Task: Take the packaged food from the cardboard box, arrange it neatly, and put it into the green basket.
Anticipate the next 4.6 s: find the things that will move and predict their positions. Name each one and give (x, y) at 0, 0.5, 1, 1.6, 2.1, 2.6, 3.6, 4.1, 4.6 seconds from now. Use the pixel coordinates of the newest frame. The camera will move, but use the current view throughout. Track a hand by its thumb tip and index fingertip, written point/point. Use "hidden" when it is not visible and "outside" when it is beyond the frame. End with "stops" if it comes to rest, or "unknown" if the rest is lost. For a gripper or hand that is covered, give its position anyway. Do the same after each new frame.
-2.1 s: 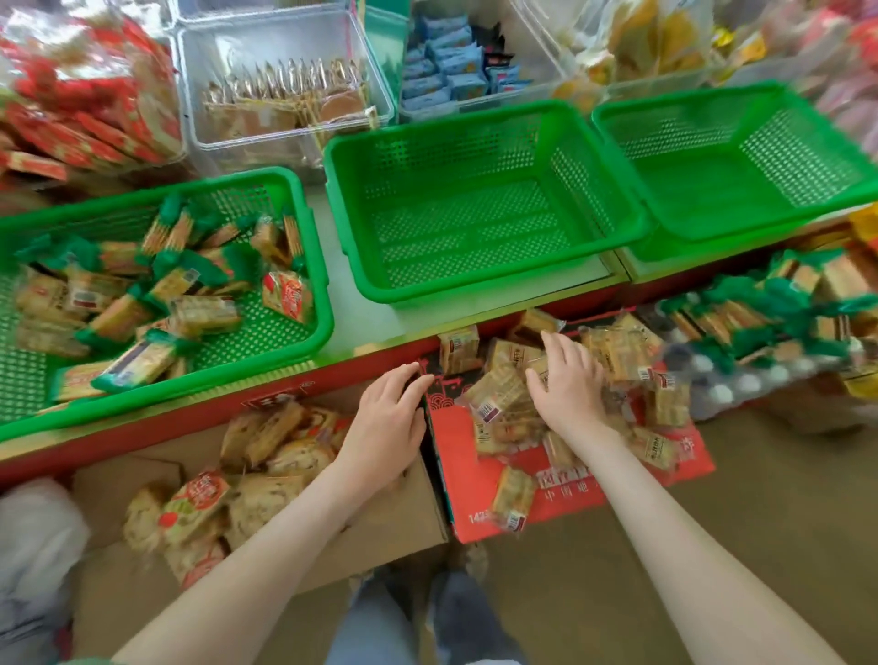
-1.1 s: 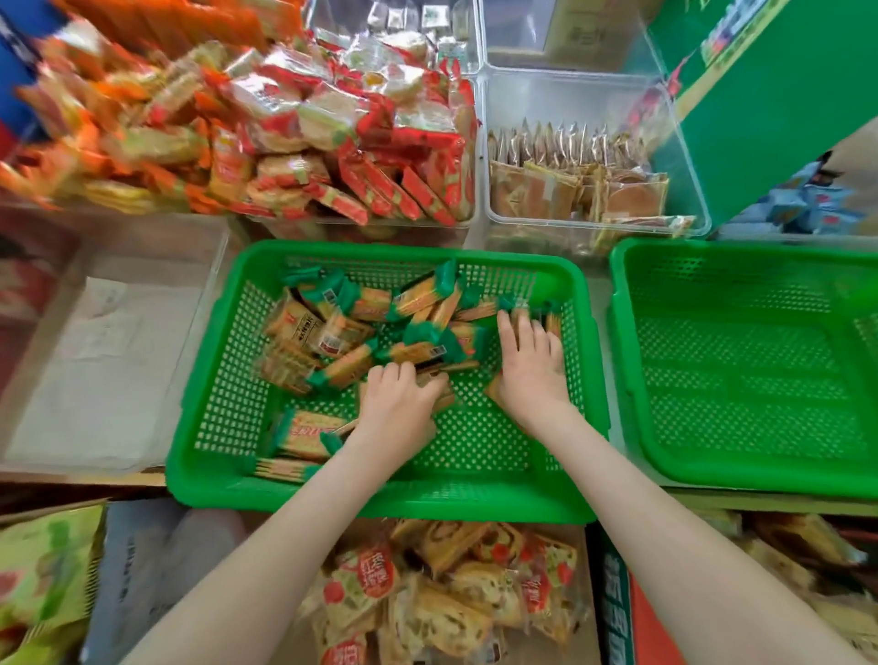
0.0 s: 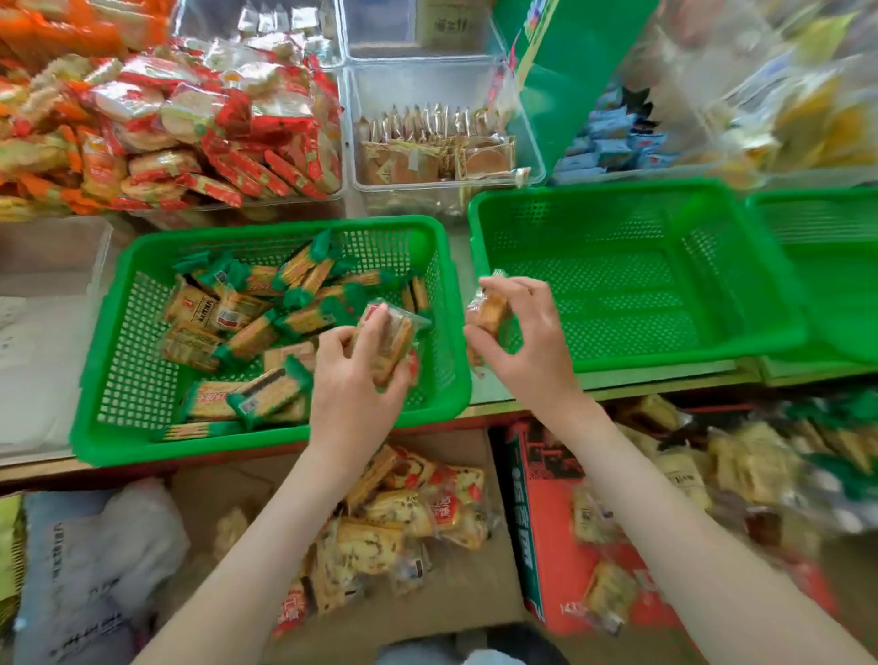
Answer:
clear-wrapped cracker pack: (391, 340) (641, 467) (653, 453) hidden hidden hidden hidden hidden hidden
clear-wrapped cracker pack: (487, 315) (689, 463) (695, 465) hidden hidden hidden hidden hidden hidden
red-label pastry pack: (410, 367) (410, 367) (410, 367) (410, 367) (374, 358) (366, 352) (349, 506) (375, 495) (526, 514)
clear-wrapped cracker pack: hidden hidden hidden hidden (458, 459) (458, 459) (476, 450) (491, 450) (623, 486)
left hand: (402, 366)/(383, 310) (647, 502)/(641, 446) (656, 475)/(638, 422) (460, 415)/(456, 380) (283, 393)/(282, 350) (311, 388)/(295, 324) (348, 550)/(308, 506) (372, 539)/(336, 489) (521, 554)/(492, 492)
right hand: (469, 325)/(479, 285) (670, 460)/(687, 427) (687, 450)/(697, 407) (498, 386)/(495, 350) (393, 375)/(373, 326) (374, 378)/(375, 319) (490, 501)/(477, 444) (514, 501)/(498, 447) (621, 512)/(632, 469)

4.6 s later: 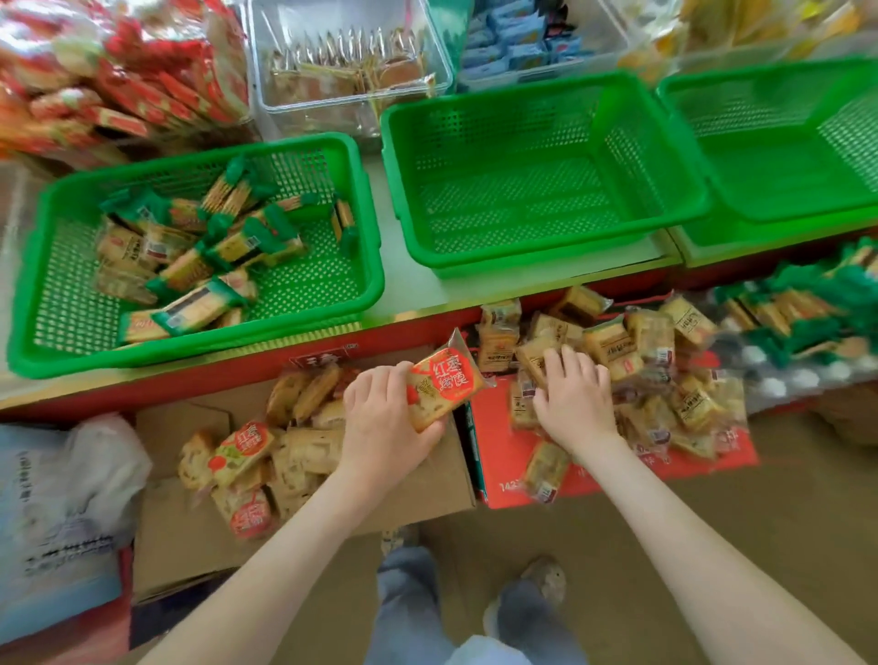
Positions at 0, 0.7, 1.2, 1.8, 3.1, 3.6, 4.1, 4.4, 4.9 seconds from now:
red-label pastry pack: (439, 384) (777, 361) (689, 408) (414, 398) (371, 406) stops
green-ended cracker pack: (196, 306) (196, 306) (196, 306) (196, 306) (106, 273) (42, 296) (164, 293) (517, 333) outside
green-ended cracker pack: (240, 244) (240, 244) (240, 244) (240, 244) (233, 238) (249, 236) (327, 247) (604, 292) outside
left hand: (439, 421)/(406, 369) (783, 391)/(748, 326) (711, 447)/(658, 362) (324, 518)/(297, 481) (130, 303)/(110, 247) (111, 332)/(63, 280) (248, 331)/(211, 259) (513, 357)/(499, 273) outside
right hand: (540, 385)/(550, 348) (810, 375)/(803, 333) (711, 437)/(710, 364) (405, 421)/(439, 371) (257, 273)/(207, 229) (282, 257)/(227, 222) (354, 287)/(330, 221) (600, 343)/(640, 278) outside

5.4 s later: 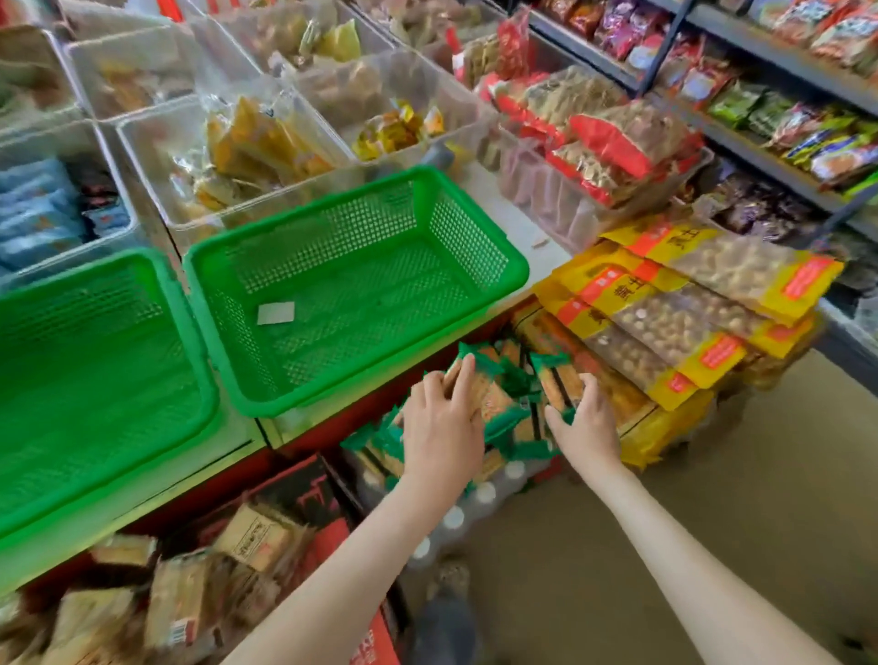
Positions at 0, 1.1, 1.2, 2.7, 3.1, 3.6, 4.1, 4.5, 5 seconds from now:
green-ended cracker pack: (486, 396) (579, 307) (579, 307) hidden hidden hidden hidden hidden hidden
green-ended cracker pack: (561, 385) (540, 342) (517, 360) hidden hidden hidden hidden hidden hidden
left hand: (473, 426)/(463, 368) (536, 377)/(500, 343) (512, 400)/(478, 359) outside outside outside outside outside outside
right hand: (549, 405)/(584, 375) (522, 349)/(533, 330) (508, 373)/(518, 332) outside outside outside outside outside outside

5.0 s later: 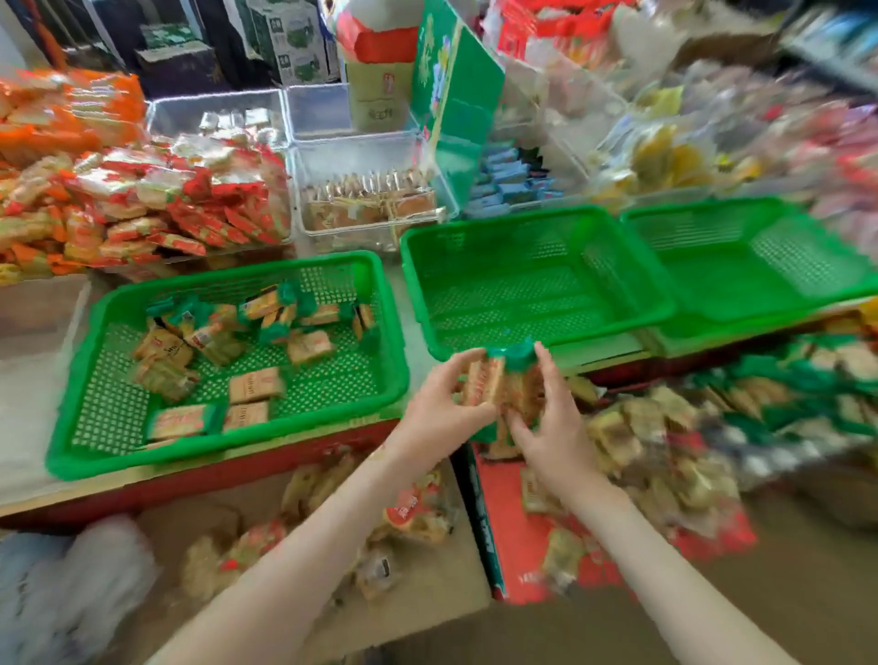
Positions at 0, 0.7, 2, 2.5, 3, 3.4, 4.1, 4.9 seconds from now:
green-ended cracker pack: (481, 384) outside (852, 350) hidden hidden hidden hidden hidden
green-ended cracker pack: (523, 387) outside (857, 356) hidden hidden hidden hidden hidden
green-ended cracker pack: (182, 421) (182, 421) (182, 421) (182, 421) (182, 421) (182, 421) (185, 412) (242, 365)
left hand: (503, 410)/(498, 351) outside/(860, 363) (831, 375)/(808, 347) (662, 447)/(623, 419) (266, 461)/(255, 439) (60, 476)/(55, 453) (91, 447)/(108, 416) (201, 407)/(203, 358)
right hand: (502, 409)/(532, 342) outside (871, 344)/(857, 327) (647, 431)/(625, 397) (347, 409)/(329, 375) (174, 423)/(167, 382) (160, 450)/(180, 385) (241, 397)/(234, 351)

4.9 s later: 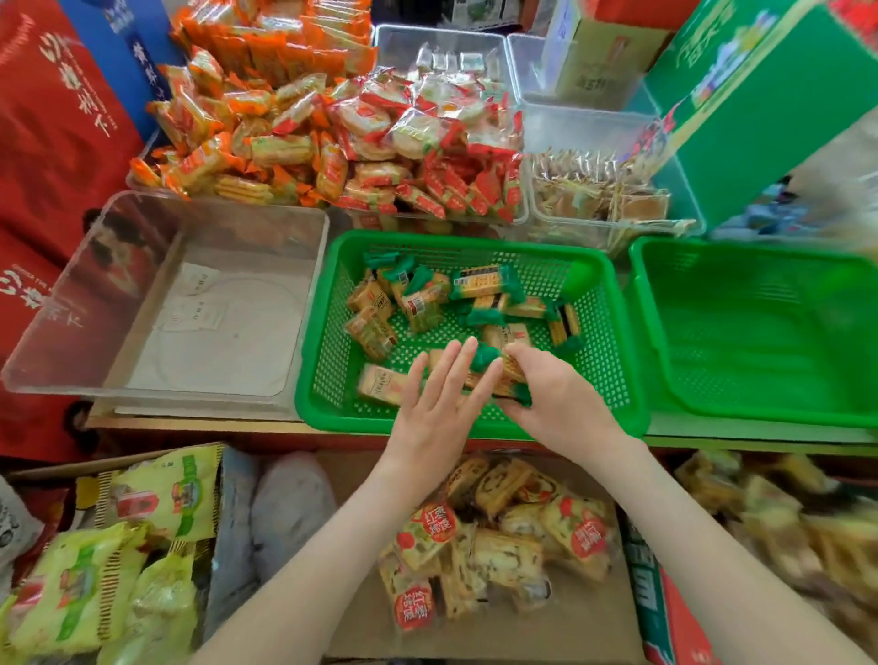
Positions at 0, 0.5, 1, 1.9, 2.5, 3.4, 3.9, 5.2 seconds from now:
green-ended cracker pack: (502, 363) (754, 458) (639, 388) (539, 361) (541, 365) outside outside outside
green-ended cracker pack: (481, 282) (481, 282) (481, 282) (483, 284) (487, 308) outside outside outside
left hand: (456, 397)/(488, 353) (793, 516)/(753, 437) (646, 403)/(618, 360) (507, 299)/(489, 269) (480, 342)/(477, 299) outside outside outside
right hand: (502, 400)/(504, 348) (775, 492)/(792, 449) (641, 435)/(631, 353) (564, 369)/(541, 321) (568, 375)/(543, 331) outside outside outside

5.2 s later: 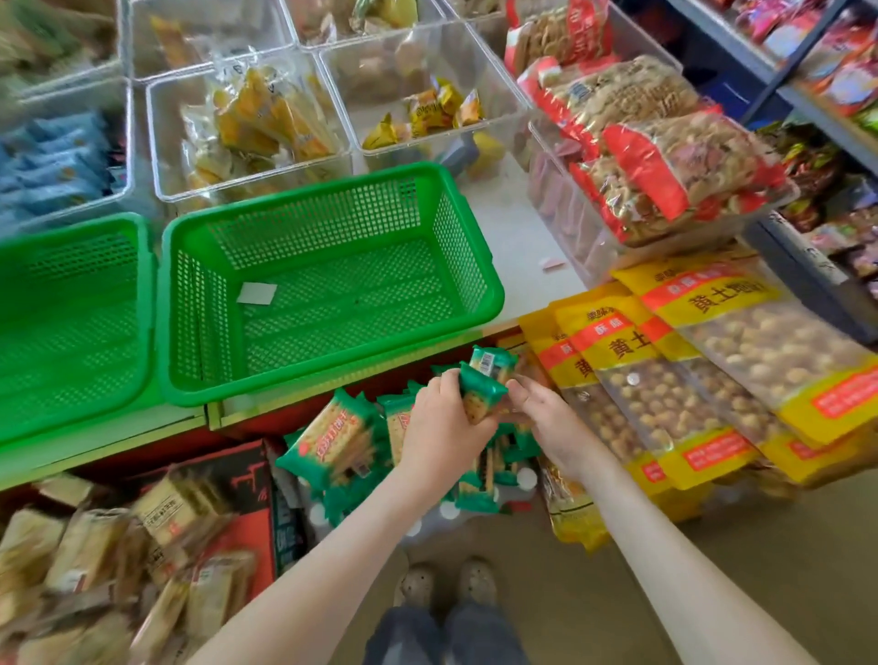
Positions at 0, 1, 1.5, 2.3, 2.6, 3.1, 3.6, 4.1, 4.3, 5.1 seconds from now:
green-ended cracker pack: (517, 407) (530, 385) hidden hidden hidden hidden hidden hidden hidden hidden
clear-wrapped cracker pack: outside outside outside outside outside outside outside outside outside (60, 652)
left hand: (498, 407)/(464, 371) (508, 393)/(490, 354) (202, 563)/(191, 515) outside outside outside outside outside outside outside
right hand: (503, 380)/(486, 379) (535, 407)/(544, 364) (235, 537)/(240, 482) outside outside outside outside outside outside outside/(76, 633)

